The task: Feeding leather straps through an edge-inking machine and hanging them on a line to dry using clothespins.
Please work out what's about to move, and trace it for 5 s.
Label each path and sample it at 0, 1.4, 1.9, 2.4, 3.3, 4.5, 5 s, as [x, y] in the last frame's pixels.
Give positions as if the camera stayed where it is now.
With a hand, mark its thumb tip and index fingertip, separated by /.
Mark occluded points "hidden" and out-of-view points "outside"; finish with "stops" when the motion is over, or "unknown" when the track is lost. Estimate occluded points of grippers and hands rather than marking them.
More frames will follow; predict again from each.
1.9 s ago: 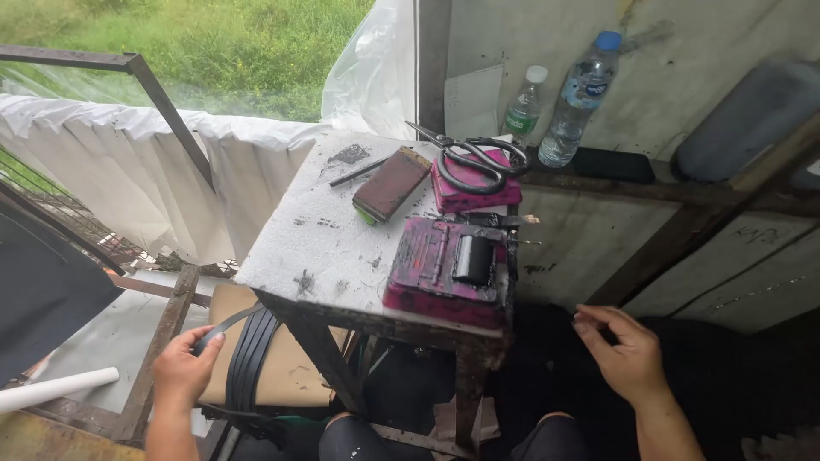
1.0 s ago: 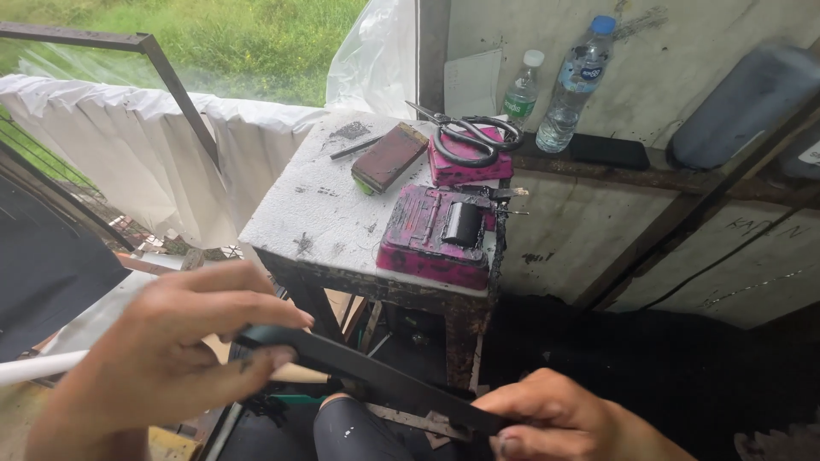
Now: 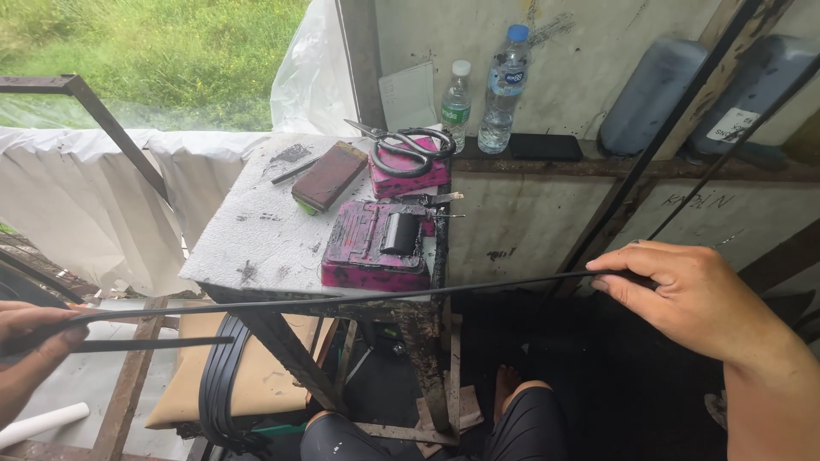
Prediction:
long black leather strap: [346, 298] [310, 251] [285, 114] [293, 107] [92, 338] [277, 357] [322, 402]
left hand: [76, 332]/[74, 315] [171, 317]/[183, 301] [129, 213]/[110, 189] [168, 207]/[153, 184] [64, 335]/[105, 315] outside [32, 366]/[90, 365]
right hand: [603, 285]/[589, 271] [489, 208]/[486, 197] [441, 200]/[436, 177] [434, 195]/[426, 184] [264, 440]/[239, 434] [586, 370]/[546, 327] [552, 387]/[545, 383]

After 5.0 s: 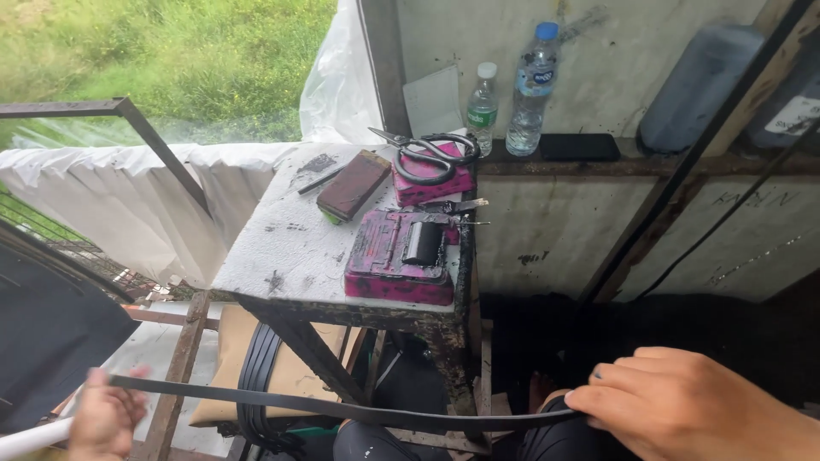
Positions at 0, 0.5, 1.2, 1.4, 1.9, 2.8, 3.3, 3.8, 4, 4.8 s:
long black leather strap: [352, 412] [436, 455] [328, 262] [235, 201] [221, 168] [251, 193] [216, 181] [201, 192] [201, 221] [367, 237]
left hand: [93, 368]/[142, 367] outside/[421, 407] [180, 310]/[186, 291] [144, 254]/[141, 235] [168, 221]/[158, 208] [213, 219]/[209, 207] [177, 215]/[171, 206] [126, 233]/[119, 223] [132, 249]/[129, 233] [366, 255]/[370, 231]
right hand: [591, 409]/[583, 404] [502, 412]/[515, 432] [541, 230]/[507, 224] [497, 216]/[479, 205] [441, 206]/[444, 190] [432, 231]/[446, 206] [434, 228]/[430, 211] [418, 227]/[389, 210] [413, 229]/[392, 214] [416, 234]/[402, 239]

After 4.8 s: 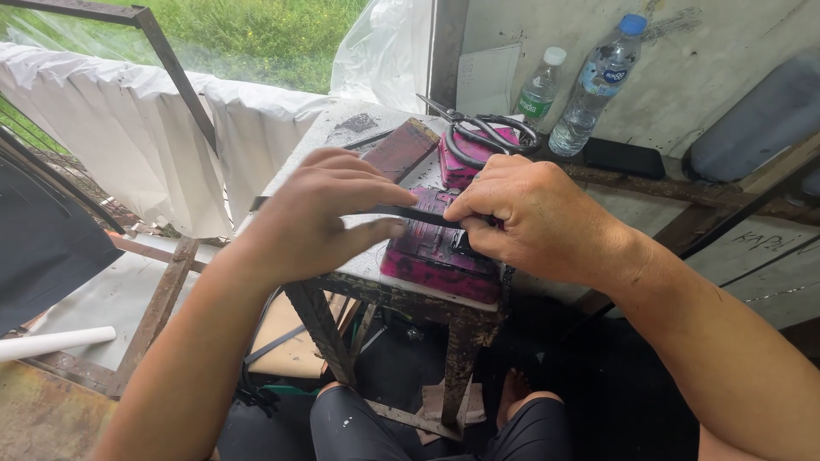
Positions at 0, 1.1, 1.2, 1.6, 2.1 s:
long black leather strap: [410, 213] [282, 199] stops
left hand: [406, 232]/[416, 206] [451, 228]/[456, 217] [452, 227]/[456, 217] [447, 226]/[453, 218] [439, 225]/[448, 217]
right hand: [463, 219]/[448, 221] [504, 233]/[496, 235] [519, 233]/[505, 235] [559, 237]/[544, 244] [632, 260]/[615, 259]

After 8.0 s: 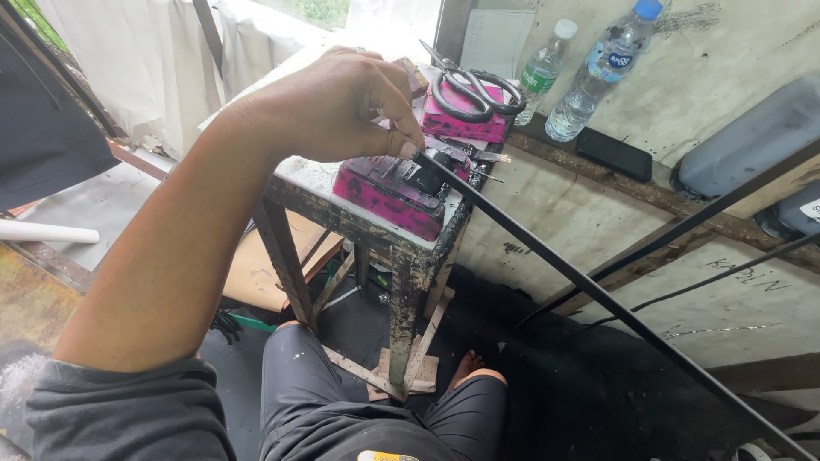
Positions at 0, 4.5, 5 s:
long black leather strap: [602, 297] [609, 460] [526, 458]
left hand: [414, 155]/[414, 155] [435, 202]/[430, 211] [322, 180]/[334, 166]

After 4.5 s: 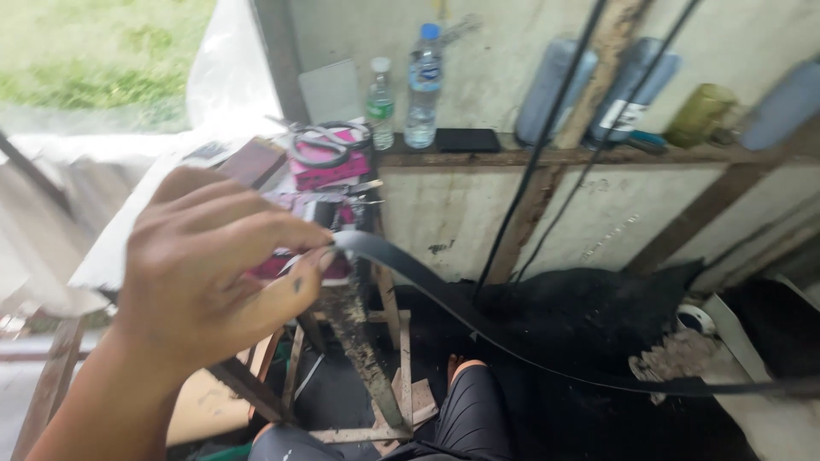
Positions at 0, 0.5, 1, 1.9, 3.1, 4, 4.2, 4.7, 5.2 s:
long black leather strap: [525, 360] [524, 414] [559, 390] outside hidden hidden hidden hidden hidden
left hand: [322, 243]/[323, 252] [232, 273]/[238, 254] [437, 220]/[448, 217] outside unknown

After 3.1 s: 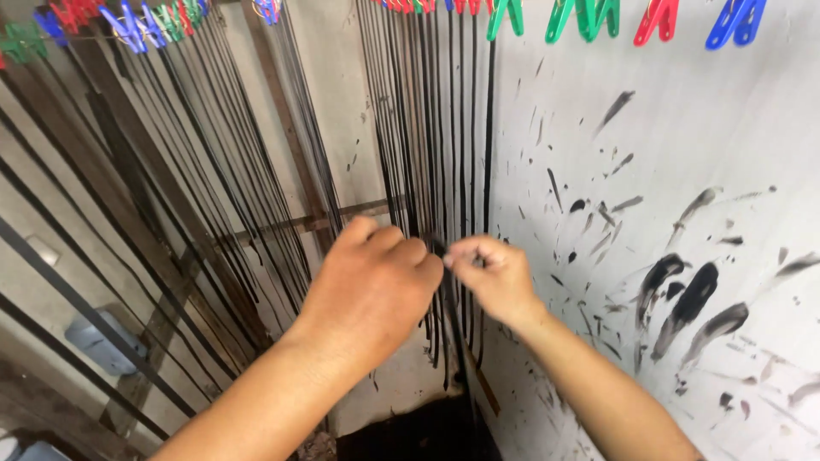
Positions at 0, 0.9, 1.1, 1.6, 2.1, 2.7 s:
long black leather strap: [457, 352] [509, 250] [516, 236] [523, 205] [525, 191] [539, 185]
green plastic clothespin: [611, 18] [611, 18] [611, 18] [578, 1] outside outside
left hand: [414, 272]/[418, 282] [516, 103]/[538, 54] [560, 73]/[579, 7] [580, 31]/outside outside [577, 4]/outside
right hand: [449, 257]/[448, 252] [536, 150]/[544, 139] [536, 146]/[545, 133] [542, 132]/[551, 119] [546, 123]/[554, 110] [567, 98]/[577, 85]

